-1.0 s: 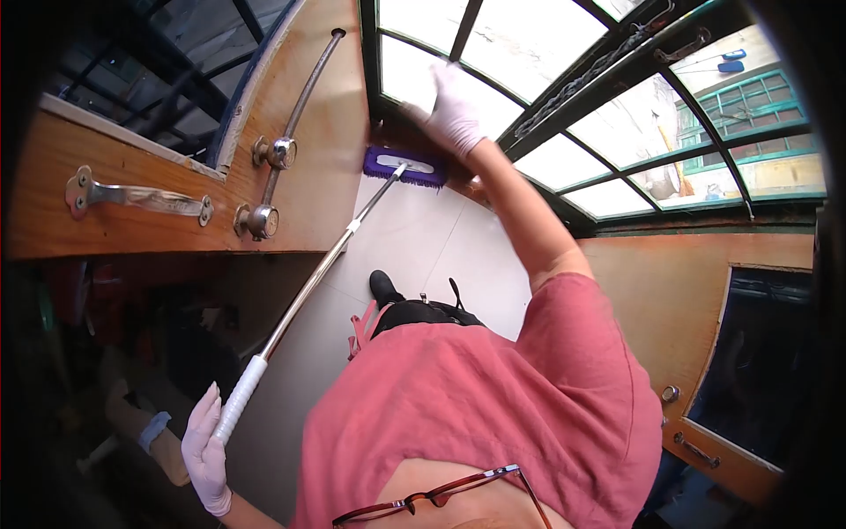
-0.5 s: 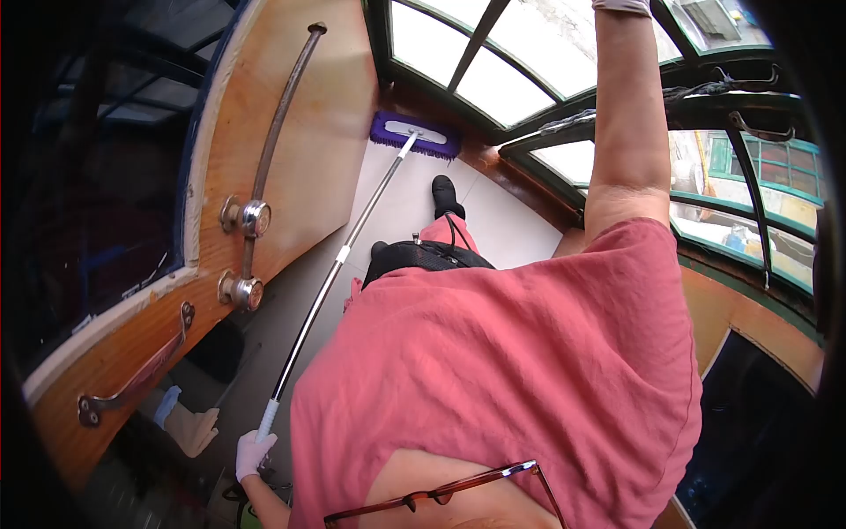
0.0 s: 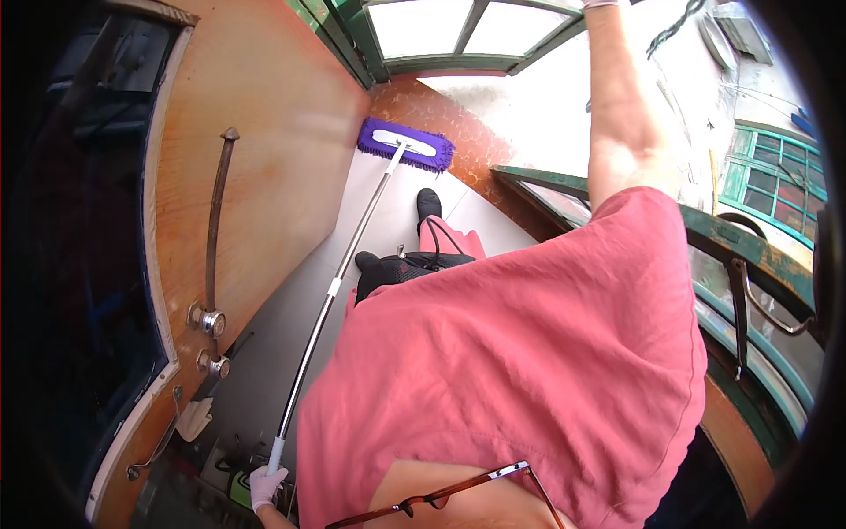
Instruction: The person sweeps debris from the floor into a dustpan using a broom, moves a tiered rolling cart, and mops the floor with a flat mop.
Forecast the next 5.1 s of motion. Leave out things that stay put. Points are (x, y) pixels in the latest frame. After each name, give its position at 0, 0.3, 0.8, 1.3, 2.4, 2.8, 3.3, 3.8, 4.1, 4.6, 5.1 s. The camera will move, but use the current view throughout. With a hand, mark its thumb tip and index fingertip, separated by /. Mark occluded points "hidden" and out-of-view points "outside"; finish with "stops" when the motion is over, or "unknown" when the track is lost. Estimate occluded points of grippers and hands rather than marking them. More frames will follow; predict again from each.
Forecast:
purple flat mop with metal pole: (338, 278) (350, 255) (428, 164) (464, 156) (500, 164) (527, 101) (435, 200) (342, 362) (396, 390) (605, 321) (633, 390)
green-framed glass door with spring: (469, 26) (432, 1) (432, 1) (432, 1) (432, 1) outside (473, 141) stops
left hand: (283, 471)/(280, 471) (272, 481)/(279, 493) (331, 373)/(321, 363) (308, 362)/(298, 362) (296, 338)/(280, 316) (343, 292)/(334, 268) (281, 399)/(259, 382) (223, 521)/(210, 523) outside outside (580, 445)/(602, 443)
right hand: outside (369, 248)/(348, 223) (443, 147)/(441, 147) (479, 153)/(477, 152) (505, 166)/(503, 160) (526, 90)/(524, 92) (439, 196)/(439, 195) (332, 332)/(334, 317) (368, 356)/(371, 341) (598, 316)/(595, 311) (637, 388)/(635, 363)

